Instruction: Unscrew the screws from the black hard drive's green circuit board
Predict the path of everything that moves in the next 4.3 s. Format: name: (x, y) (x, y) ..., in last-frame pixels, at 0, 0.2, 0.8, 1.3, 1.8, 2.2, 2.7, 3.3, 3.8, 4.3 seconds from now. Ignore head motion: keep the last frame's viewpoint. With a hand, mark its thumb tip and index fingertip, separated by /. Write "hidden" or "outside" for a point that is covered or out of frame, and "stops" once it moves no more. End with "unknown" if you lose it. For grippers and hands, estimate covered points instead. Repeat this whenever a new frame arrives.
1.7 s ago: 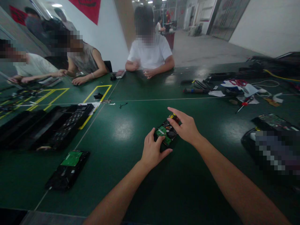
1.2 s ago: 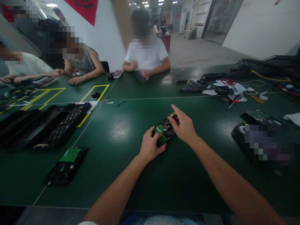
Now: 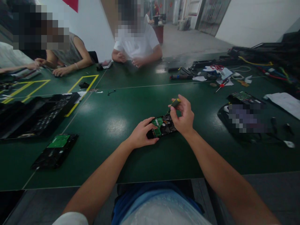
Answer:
yellow and black screwdriver: (174, 104) (173, 105) (175, 107) (171, 107) (166, 105) (173, 102) (173, 105) (171, 106) stops
right hand: (172, 108)/(178, 94) (171, 108)/(175, 96) (173, 110)/(177, 97) (170, 110)/(172, 96) (166, 107)/(164, 94) (171, 105)/(173, 93) (171, 108)/(174, 96) (170, 108)/(171, 97) (168, 110)/(168, 97) (166, 110)/(171, 97)

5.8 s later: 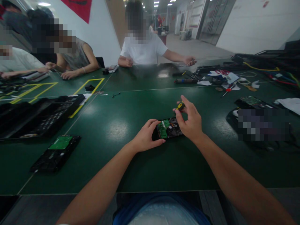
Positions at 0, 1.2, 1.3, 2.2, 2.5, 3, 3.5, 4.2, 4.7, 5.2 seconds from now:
left hand: (164, 141)/(163, 121) (164, 141)/(165, 125) (164, 141)/(164, 125) (164, 141)/(165, 125) (164, 142)/(164, 125) (164, 142)/(164, 125) (163, 142)/(164, 125) (157, 124)/(155, 129) (159, 128)/(158, 129) (161, 131)/(161, 125)

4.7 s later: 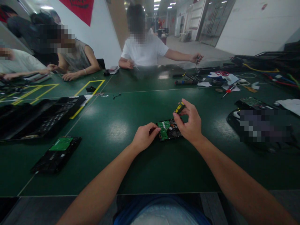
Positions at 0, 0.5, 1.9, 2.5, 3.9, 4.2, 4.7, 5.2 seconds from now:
left hand: (159, 129)/(159, 130) (161, 132)/(162, 126) (164, 138)/(165, 127) stops

